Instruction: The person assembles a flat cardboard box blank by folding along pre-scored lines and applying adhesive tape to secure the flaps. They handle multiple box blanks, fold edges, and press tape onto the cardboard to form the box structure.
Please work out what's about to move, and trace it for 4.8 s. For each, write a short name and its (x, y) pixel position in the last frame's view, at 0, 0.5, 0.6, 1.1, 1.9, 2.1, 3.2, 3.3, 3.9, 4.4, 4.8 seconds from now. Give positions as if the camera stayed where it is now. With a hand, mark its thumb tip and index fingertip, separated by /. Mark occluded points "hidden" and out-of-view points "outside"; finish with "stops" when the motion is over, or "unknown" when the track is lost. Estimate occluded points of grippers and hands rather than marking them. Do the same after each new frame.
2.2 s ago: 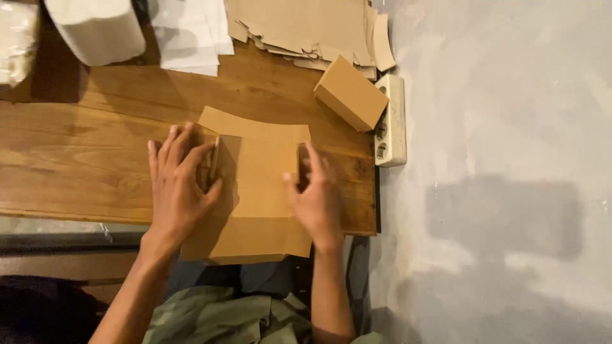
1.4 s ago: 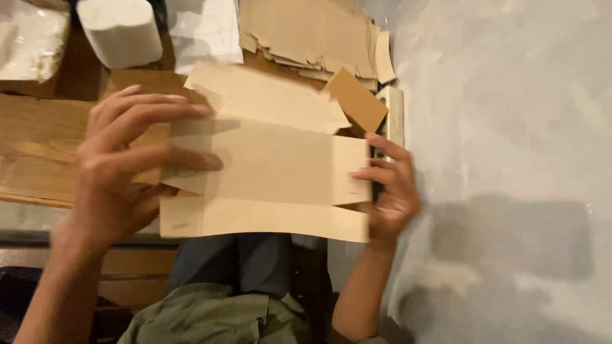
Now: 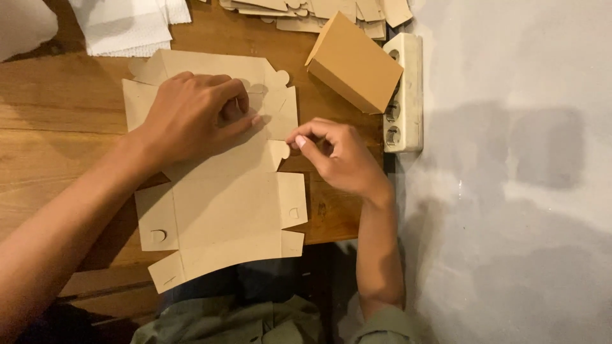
left hand: (252, 120)/(241, 112) (264, 147)/(239, 111) (267, 149)/(241, 109) (259, 155)/(240, 112) (257, 158)/(239, 114) (255, 158)/(240, 115) (252, 156)/(236, 116) (252, 156)/(237, 116) (247, 157)/(240, 115) (235, 159)/(240, 117) (117, 139)/(117, 133)
right hand: (298, 138)/(285, 141) (258, 146)/(261, 137) (262, 144)/(263, 137) (268, 144)/(278, 132) (268, 149)/(273, 139) (265, 144)/(272, 139) (266, 171)/(271, 138) (266, 165)/(271, 140) (271, 162)/(269, 139) (268, 156)/(270, 135) (262, 139)/(273, 136)

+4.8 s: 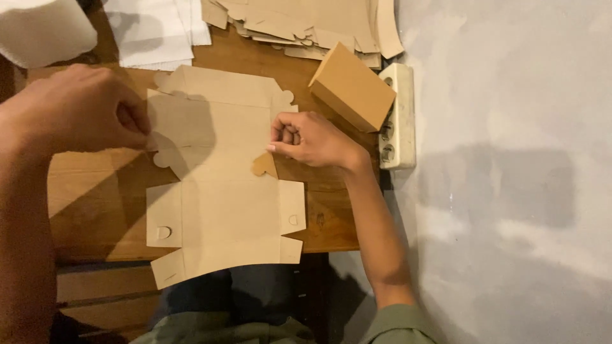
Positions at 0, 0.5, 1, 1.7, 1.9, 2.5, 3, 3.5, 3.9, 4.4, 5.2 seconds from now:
left hand: (139, 141)/(138, 137) (158, 170)/(169, 162) (176, 146)/(184, 140) (174, 173)/(189, 137) (178, 177)/(189, 138) (172, 139)/(188, 141) (175, 136)/(192, 132) (182, 163)/(197, 128) (173, 136)/(195, 134) (172, 131)/(189, 135) (181, 153)/(194, 129)
right hand: (269, 149)/(278, 146) (267, 157)/(257, 145) (205, 157)/(234, 155) (207, 155)/(236, 154) (208, 155)/(237, 154) (211, 154)/(237, 155) (210, 154)/(236, 155) (204, 155)/(237, 156) (201, 162)/(237, 155) stops

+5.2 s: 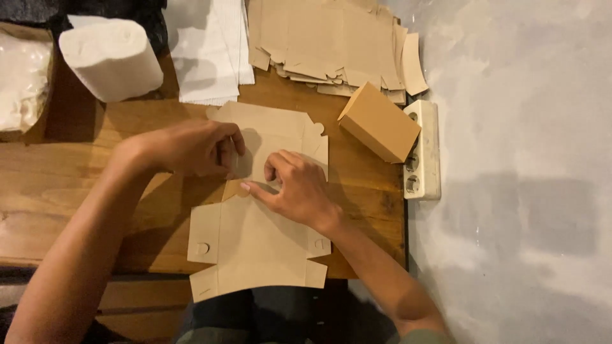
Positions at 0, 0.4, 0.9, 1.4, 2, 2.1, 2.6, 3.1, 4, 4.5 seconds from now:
flat brown cardboard box blank: (262, 199) (263, 199) (263, 200) (263, 202) (266, 205) (265, 212) (301, 229) (289, 181) (284, 189) (277, 196)
left hand: (223, 177)/(235, 156) (217, 187)/(233, 158) (224, 174)/(235, 158) (214, 182)/(241, 155) (226, 170)/(237, 152) (232, 166)/(239, 146) (182, 56)/(239, 74) (250, 145)/(256, 144) (239, 190)/(243, 137) (265, 184)/(284, 138)
right hand: (245, 186)/(270, 179) (248, 185)/(270, 180) (248, 185)/(270, 180) (247, 184)/(273, 182) (226, 198)/(245, 184) (224, 195)/(239, 186) (311, 214)/(327, 205) (340, 167)/(349, 168) (332, 177)/(335, 182) (302, 186)/(306, 188)

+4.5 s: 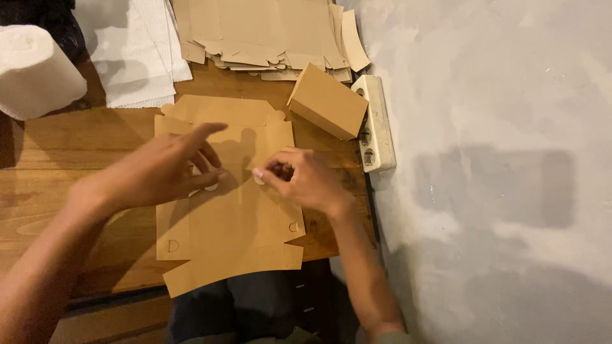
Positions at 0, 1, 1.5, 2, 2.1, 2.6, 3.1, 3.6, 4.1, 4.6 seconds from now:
left hand: (217, 181)/(230, 131) (253, 182)/(248, 181) (253, 184)/(250, 181) (253, 184)/(251, 180) (252, 184)/(251, 180) (254, 183)/(248, 181) (237, 181)/(242, 179) (176, 165)/(181, 167) (168, 181)/(174, 187) (189, 178)/(177, 180)
right hand: (256, 176)/(262, 178) (270, 169)/(269, 161) (275, 187)/(271, 162) (268, 161)/(267, 152) (268, 161)/(267, 152) (271, 183)/(267, 155) (268, 162)/(265, 149) (271, 184)/(262, 156) (260, 174)/(244, 176) (218, 174)/(241, 174)

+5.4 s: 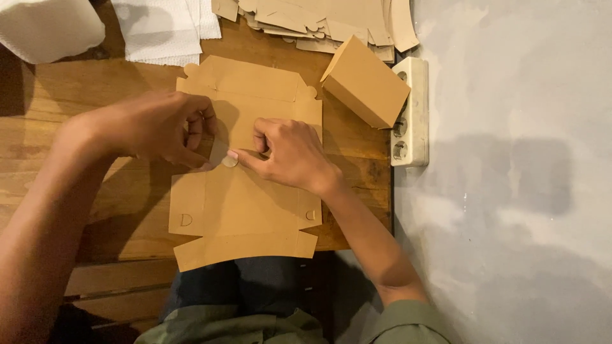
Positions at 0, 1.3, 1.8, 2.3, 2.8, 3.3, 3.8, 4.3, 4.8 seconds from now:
flat brown cardboard box blank: (249, 164) (249, 164) (250, 165) (250, 168) (249, 169) (223, 106) (284, 178) (267, 181) (266, 192)
left hand: (203, 171)/(204, 143) (200, 166)/(197, 128) (209, 142)/(196, 122) (211, 159)/(196, 125) (210, 169)/(197, 156) (196, 99)/(203, 110) (260, 245)/(267, 230) (249, 235)/(250, 224) (211, 173)/(223, 158)
right hand: (233, 155)/(265, 152) (232, 154)/(266, 152) (240, 155)/(267, 152) (301, 156)/(307, 146) (309, 164)/(314, 155) (293, 140)/(275, 123) (359, 97)/(333, 118) (341, 173)/(339, 176) (294, 254)/(307, 234)

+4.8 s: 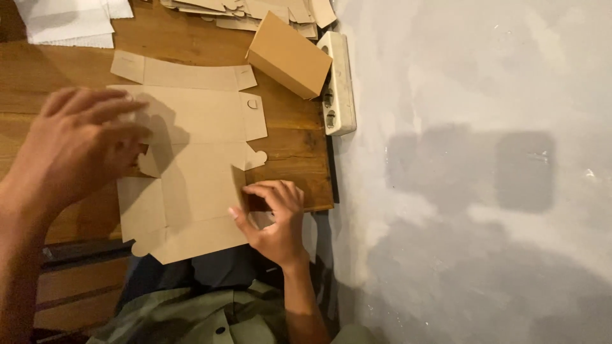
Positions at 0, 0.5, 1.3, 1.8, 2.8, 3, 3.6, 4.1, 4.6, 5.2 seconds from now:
flat brown cardboard box blank: (196, 155) (191, 148) (187, 137) stops
left hand: (141, 146)/(152, 132) (229, 209)/(229, 185) (223, 193)/(219, 177) (224, 195)/(219, 177) (219, 193)/(218, 185) (219, 196)/(218, 186) stops
right hand: (231, 211)/(244, 192) (237, 202)/(234, 186) (232, 161)/(246, 154) (234, 192)/(245, 176) (236, 188)/(246, 167) (237, 195)/(246, 174) (234, 159)/(246, 140) (235, 187)/(241, 167) (237, 184)/(245, 163) (238, 174)/(242, 156)

